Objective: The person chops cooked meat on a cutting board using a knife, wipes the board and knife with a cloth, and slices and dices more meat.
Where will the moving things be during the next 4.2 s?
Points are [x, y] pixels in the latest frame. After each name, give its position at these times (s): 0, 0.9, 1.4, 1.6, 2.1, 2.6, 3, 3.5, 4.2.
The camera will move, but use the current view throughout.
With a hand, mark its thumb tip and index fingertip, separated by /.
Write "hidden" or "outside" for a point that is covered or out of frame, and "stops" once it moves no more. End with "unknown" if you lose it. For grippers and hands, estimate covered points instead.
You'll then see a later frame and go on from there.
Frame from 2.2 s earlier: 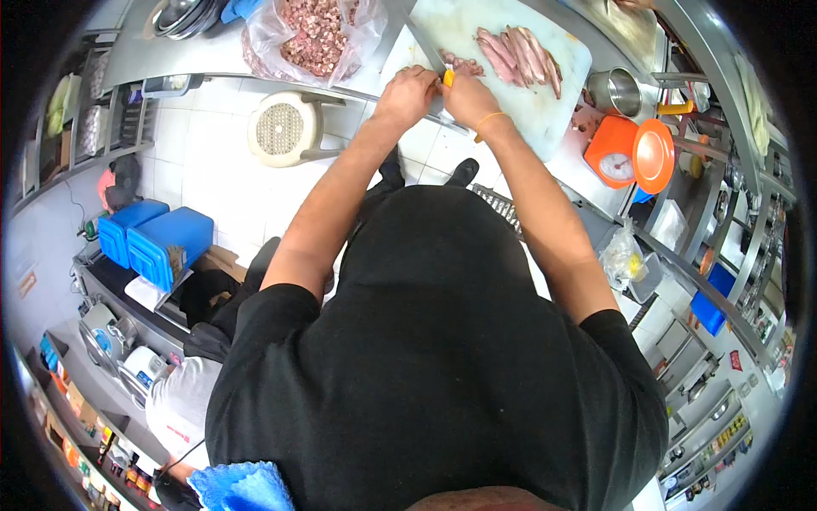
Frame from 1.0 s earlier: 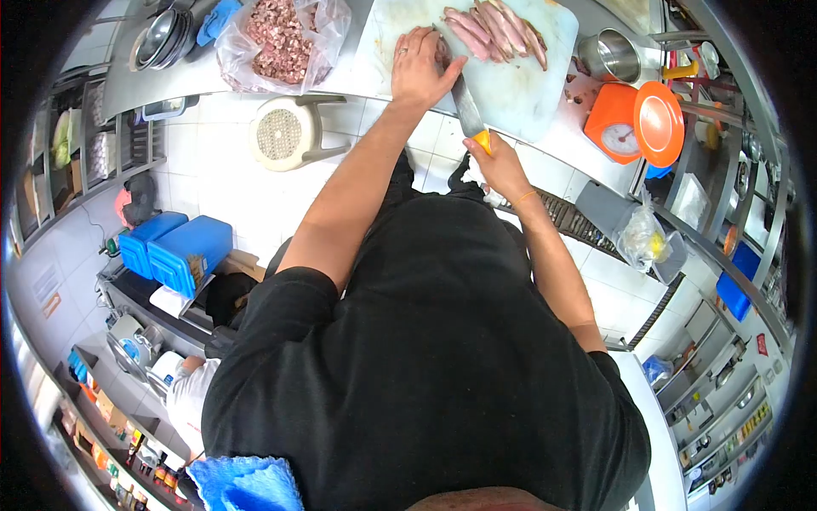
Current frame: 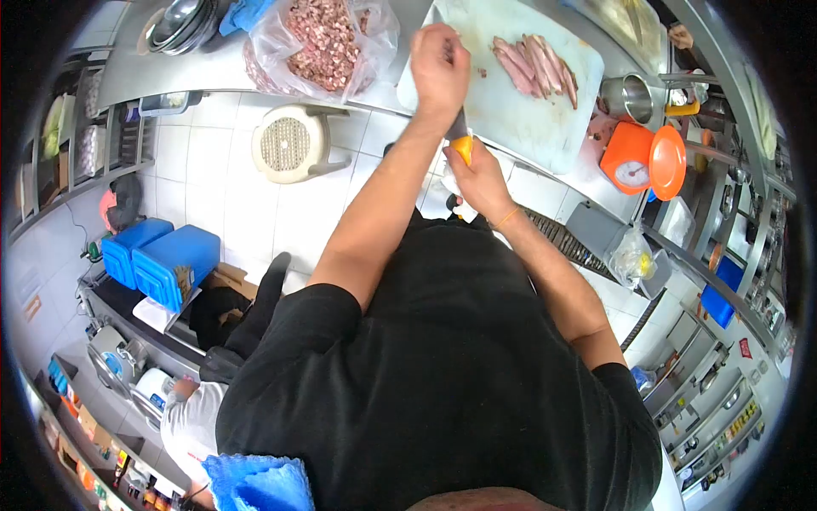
yellow-handled knife: [457, 123] [516, 149] [495, 134] [492, 133] [434, 85] [560, 132] [588, 150] [576, 137] [520, 110]
handful of diced meat: [449, 51] [312, 25] hidden hidden hidden hidden hidden hidden hidden
slice of cooked meat: [513, 72] [513, 72] [513, 72] [513, 72] [513, 72] [513, 72] [519, 77] [493, 89] [490, 83]
left hand: [457, 42]/[453, 36] [311, 19]/[309, 13] [469, 76]/[468, 62] [466, 70]/[466, 60] [332, 23]/[328, 14] [498, 69]/[509, 43] [514, 81]/[528, 63] [492, 91]/[505, 83] [484, 99]/[489, 80]
right hand: [447, 150]/[454, 155] [512, 202]/[520, 208] [496, 181]/[495, 189] [494, 179]/[493, 186] [467, 145]/[485, 143] [555, 183]/[556, 186] [576, 199]/[571, 198] [571, 185]/[575, 192] [537, 164]/[549, 162]

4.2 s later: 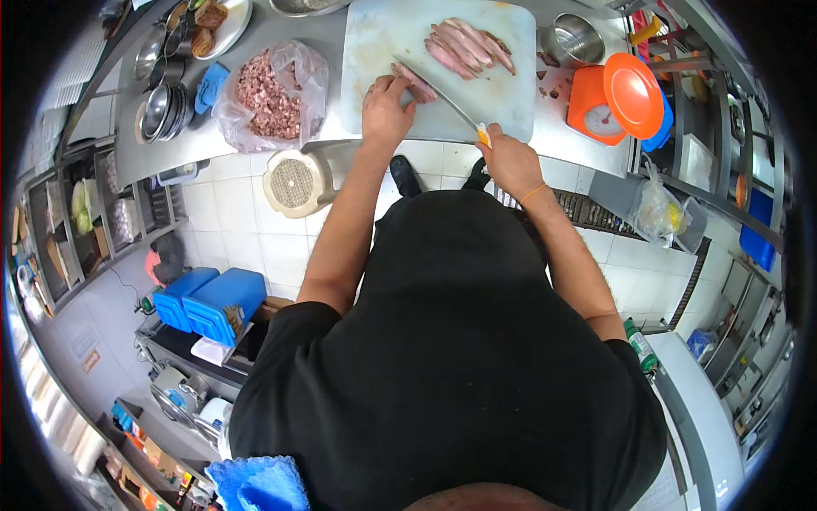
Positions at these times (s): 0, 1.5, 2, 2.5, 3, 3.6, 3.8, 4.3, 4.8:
yellow-handled knife: [446, 100] [423, 87] [422, 87] [425, 93] [431, 100] [434, 109] stops
left hand: [412, 102]/[408, 83] [403, 81]/[399, 69] [405, 79]/[400, 66] [407, 79]/[401, 66] [400, 77]/[396, 67] stops
right hand: [479, 145]/[494, 139] [453, 130]/[472, 123] [450, 134]/[467, 127] [449, 141]/[466, 135] [462, 151]/[478, 143] [461, 157]/[476, 153] [459, 155]/[473, 150] [461, 156]/[479, 149] [460, 160]/[479, 153]

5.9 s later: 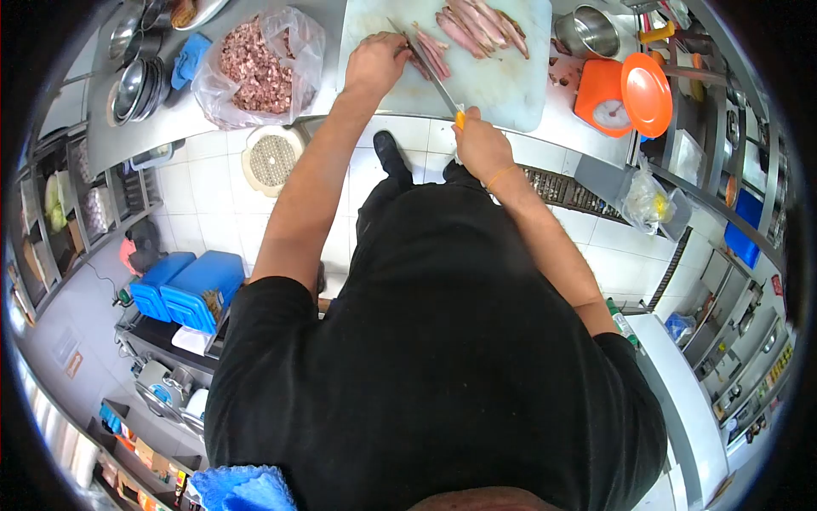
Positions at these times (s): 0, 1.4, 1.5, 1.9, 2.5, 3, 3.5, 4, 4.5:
yellow-handled knife: [431, 74] [499, 121] [495, 117] [478, 106] [465, 102] [456, 98] [454, 82] [447, 93] [455, 92]
slice of cooked meat: [428, 55] [436, 68] [436, 68] [429, 71] [424, 72] stops
left hand: [408, 51]/[402, 43] [433, 77]/[434, 56] [434, 81]/[429, 56] [430, 84]/[421, 51] [429, 80]/[424, 63] [427, 76]/[426, 65] [425, 84]/[417, 65] [424, 79]/[419, 66] [418, 85]/[411, 67]
right hand: [455, 128]/[471, 124] [514, 179]/[531, 180] [511, 175]/[527, 175] [494, 164]/[511, 161] [492, 164]/[511, 158] [482, 154]/[499, 149] [486, 137]/[501, 131] [477, 146]/[490, 141] [490, 148]/[505, 141]

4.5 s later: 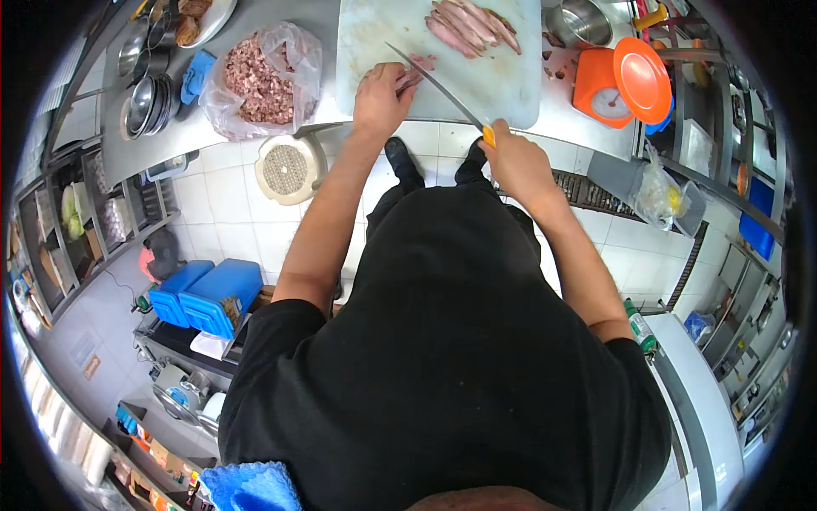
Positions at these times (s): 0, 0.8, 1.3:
yellow-handled knife: [446, 93] [429, 78] [437, 102]
right hand: [484, 146]/[499, 138] [464, 127]/[480, 122] [471, 151]/[484, 145]

